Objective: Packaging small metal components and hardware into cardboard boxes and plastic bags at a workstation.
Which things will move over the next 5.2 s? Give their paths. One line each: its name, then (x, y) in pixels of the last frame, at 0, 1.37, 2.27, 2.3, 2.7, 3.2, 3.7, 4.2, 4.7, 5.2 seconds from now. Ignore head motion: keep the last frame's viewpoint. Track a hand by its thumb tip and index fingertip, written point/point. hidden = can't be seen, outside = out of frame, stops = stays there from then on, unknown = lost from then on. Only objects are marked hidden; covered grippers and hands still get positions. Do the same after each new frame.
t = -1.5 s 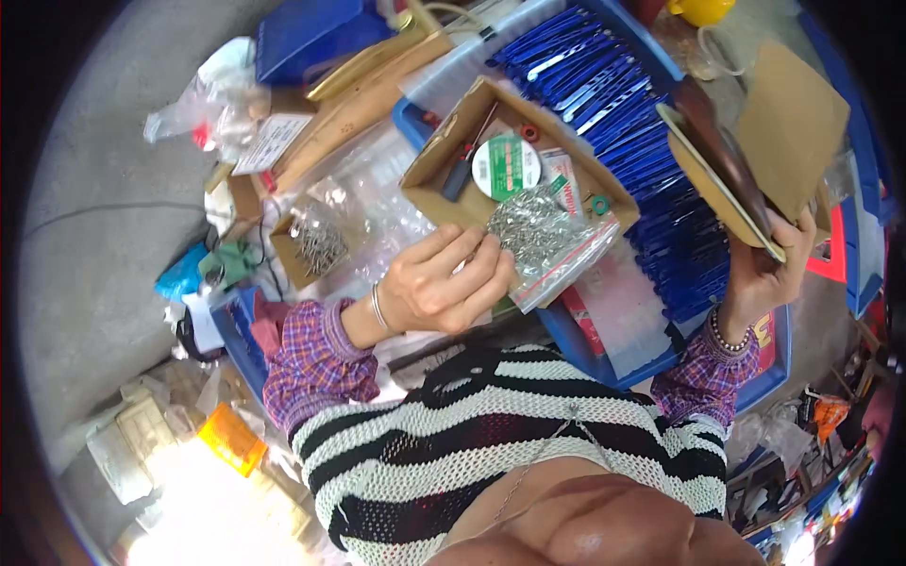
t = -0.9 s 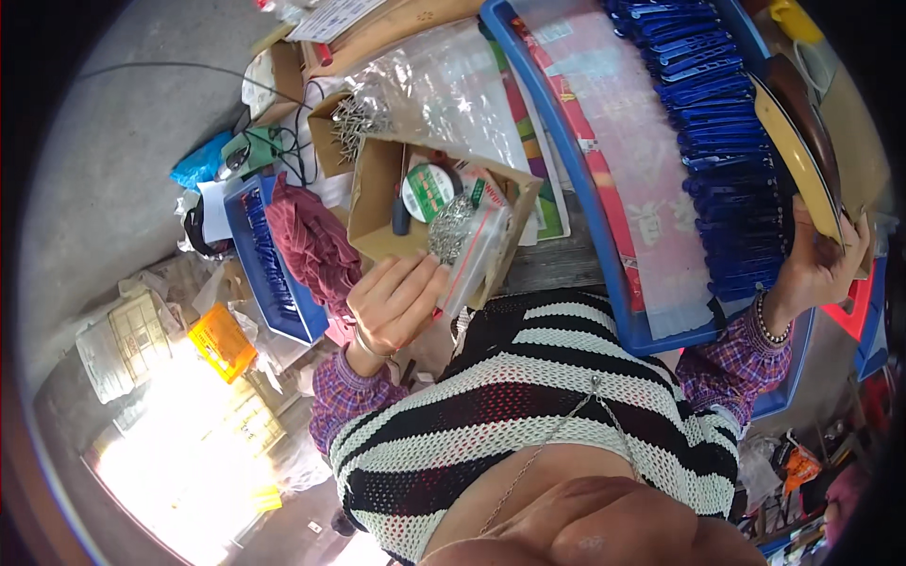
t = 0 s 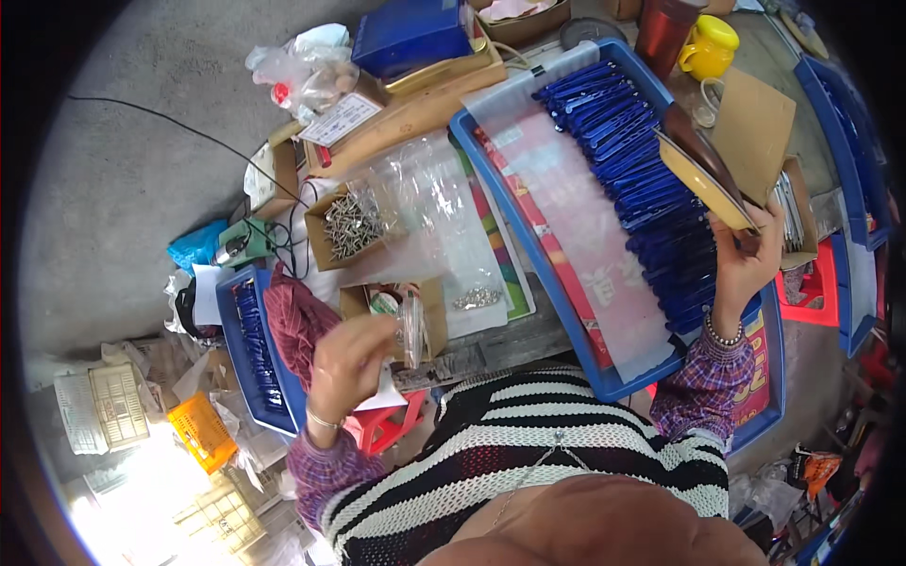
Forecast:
stack of yellow plate, brown case and empty cardboard box: (726, 153) (741, 159) (549, 145) (530, 154) (491, 182) (507, 178) (508, 179) (506, 168) (505, 168) (521, 147)
cardboard box holding a yellow dish: (524, 23) (579, 120) (479, 279) (479, 280) (479, 299) (479, 299) (479, 299) (479, 299) (479, 299) (490, 288)
yellow dish with pink cloth: (517, 8) (577, 130) (485, 280) (485, 281) (480, 293) (432, 307) (438, 306) (465, 297) (488, 295) (492, 285)
left hand: (386, 343)/(400, 323) (574, 199)/(570, 195) (525, 334)/(521, 307) (527, 336)/(524, 304) (531, 354)/(525, 315) (460, 337)/(459, 323) (460, 341)/(462, 324) (483, 337)/(490, 323) (518, 354)/(520, 319) (505, 336)/(521, 304)
right hand: (715, 210)/(739, 197) (724, 212)/(744, 202) (580, 217)/(589, 194) (564, 220)/(567, 198) (511, 225)/(502, 208) (520, 217)/(524, 194) (522, 218)/(527, 195) (523, 215)/(522, 192) (523, 219)/(521, 201) (540, 215)/(537, 197)

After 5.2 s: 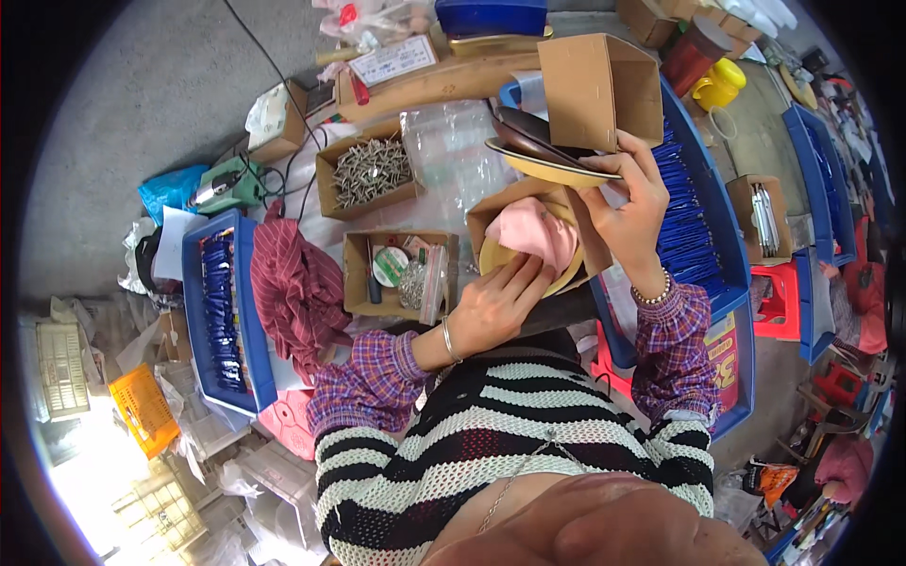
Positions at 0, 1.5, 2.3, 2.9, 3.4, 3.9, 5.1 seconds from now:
stack of yellow plate, brown case and empty cardboard box: (583, 116) (750, 167) (721, 160) outside hidden hidden outside
cardboard box holding a yellow dish: (538, 238) (564, 0) (553, 14) (557, 34) stops
yellow dish with pink cloth: (531, 241) (563, 3) (559, 16) (555, 25) stops
left hand: (522, 304)/(548, 268) (583, 26)/(591, 16) (581, 38)/(593, 21) (516, 79)/(538, 68) (394, 194)/(412, 172) (385, 312)/(391, 290) (404, 327)/(409, 311)
right hand: (587, 179)/(591, 161) (725, 211)/(746, 208) (704, 210)/(720, 197) (650, 4)/outside outside (585, 2)/outside outside

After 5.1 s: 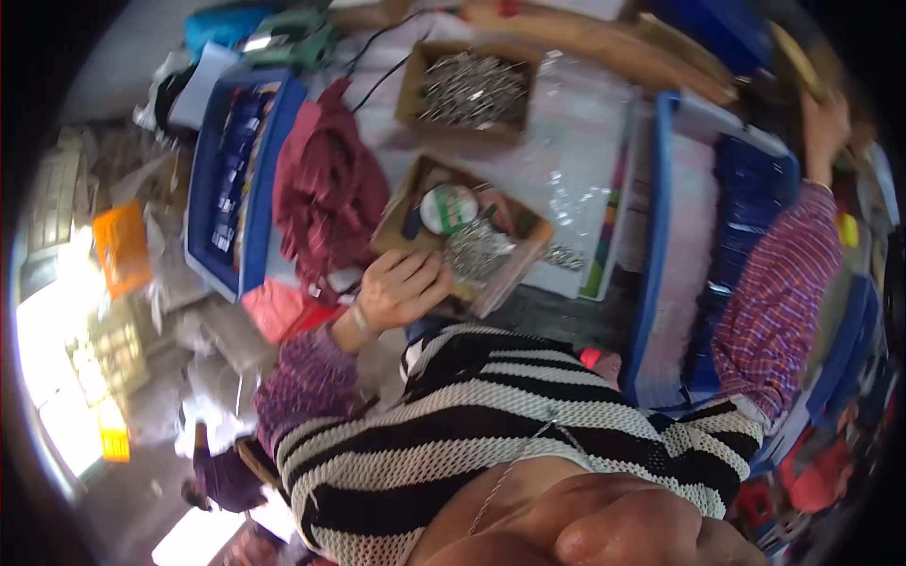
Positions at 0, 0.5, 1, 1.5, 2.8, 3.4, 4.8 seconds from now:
cardboard box with wire spool and bag of metal parts: (462, 231) (636, 144) (721, 56) (714, 33) (770, 81) stops
stack of yellow plate, brown case and empty cardboard box: (800, 59) (813, 91) (815, 86) (818, 81) (804, 61) (800, 61) (799, 54)
left hand: (433, 283)/(447, 271) (567, 208)/(587, 193) (708, 91)/(715, 93) (720, 61)/(721, 59) (703, 235)/(719, 233) (668, 291)/(677, 279) (340, 259)/(334, 208)

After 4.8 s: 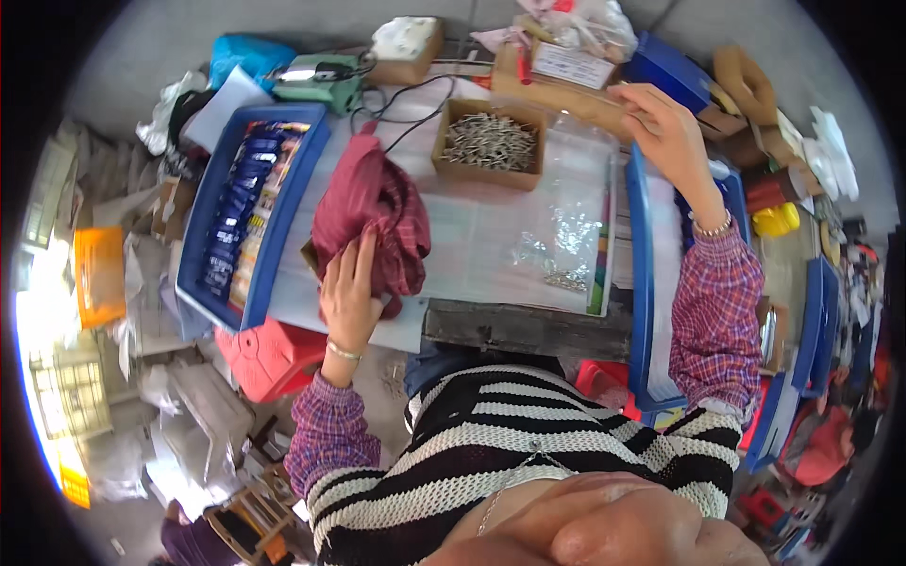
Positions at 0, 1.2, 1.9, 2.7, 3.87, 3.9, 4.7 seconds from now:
maroon striped cloth over a small box: (371, 219) (343, 194) (301, 127) (488, 39) (666, 37) (657, 39) (320, 42)
left hand: (359, 290)/(368, 231) (327, 270)/(330, 226) (295, 198)/(279, 157) (435, 114)/(438, 67) (621, 36)/(657, 5) (601, 32)/outside (290, 77)/(289, 33)
right hand: (630, 118)/(619, 90) (670, 135)/(667, 111) (680, 153)/(679, 128) (700, 161)/(712, 133) (693, 222)/(688, 197) (696, 226)/(690, 203) (636, 226)/(623, 200)

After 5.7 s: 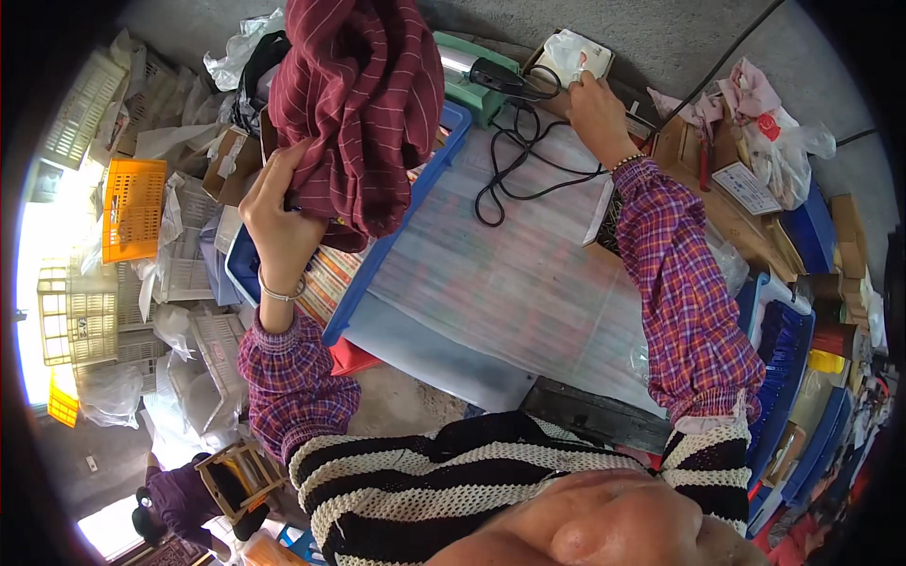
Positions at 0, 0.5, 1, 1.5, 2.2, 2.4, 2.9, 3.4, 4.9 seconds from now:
maroon striped cloth over a small box: (357, 106) (319, 109) (317, 73) (367, 54) (554, 114) (566, 137) (504, 38) outside (840, 217)
small cardboard box for tissues: (569, 71) (578, 63) (601, 74) (607, 69) (669, 293) (654, 315) (639, 348) (651, 376) (673, 429)
white tissue pack: (575, 57) (580, 41) (623, 44) (640, 36) (708, 279) (693, 298) (662, 334) (673, 366) (694, 427)
left hand: (318, 182)/(307, 142) (290, 184)/(278, 144) (301, 138)/(279, 96) (337, 112)/(338, 63) (473, 191)/(502, 157) (475, 206)/(506, 173) (409, 94)/(458, 46) (460, 44)/(491, 0) (808, 202)/(841, 199)
right hand: (573, 104)/(573, 95) (606, 88)/(609, 80) (631, 94)/(644, 87) (652, 116)/(675, 112) (698, 354)/(723, 354) (685, 374)/(711, 371) (649, 400)/(671, 393) (640, 425)/(662, 421) (640, 461)/(661, 457)

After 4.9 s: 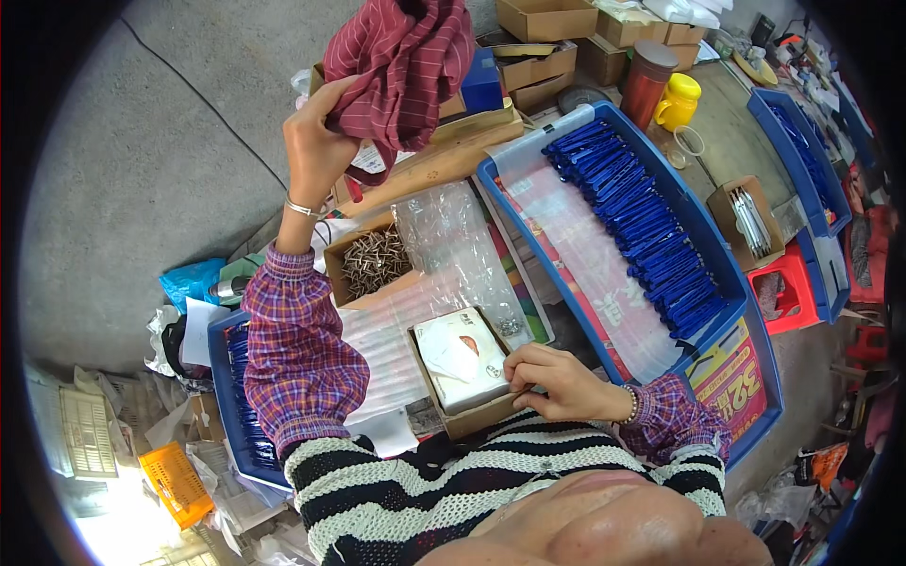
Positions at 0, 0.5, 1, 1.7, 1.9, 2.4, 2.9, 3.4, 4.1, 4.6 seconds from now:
maroon striped cloth over a small box: (396, 71) (329, 129) (258, 234) (212, 239) (226, 227) (253, 211) (267, 211) (259, 222) hidden hidden
small cardboard box for tissues: (464, 371) (461, 374) (455, 381) (467, 379) (470, 380) (469, 378) (466, 383) (456, 387) (396, 395) (395, 388)
white tissue pack: (460, 358) (457, 363) (460, 362) (472, 369) (478, 370) (474, 372) (471, 376) (456, 381) (391, 392) (376, 396)
left hand: (365, 117)/(361, 78) (296, 156)/(268, 105) (254, 296)/(244, 266) (197, 266)/(191, 244) (211, 255)/(206, 234) (232, 239)/(237, 218) (240, 246)/(251, 224) (233, 245)/(239, 234) (378, 412)/(394, 385) (356, 382)/(359, 374)
right hand: (521, 407)/(527, 391) (524, 406)/(525, 392) (525, 400)/(519, 389) (526, 415)/(518, 407) (527, 421)/(521, 412) (520, 424)/(513, 417) (516, 426)/(508, 418) (507, 424)/(499, 420) (448, 406)/(437, 403) (447, 402)/(421, 398)

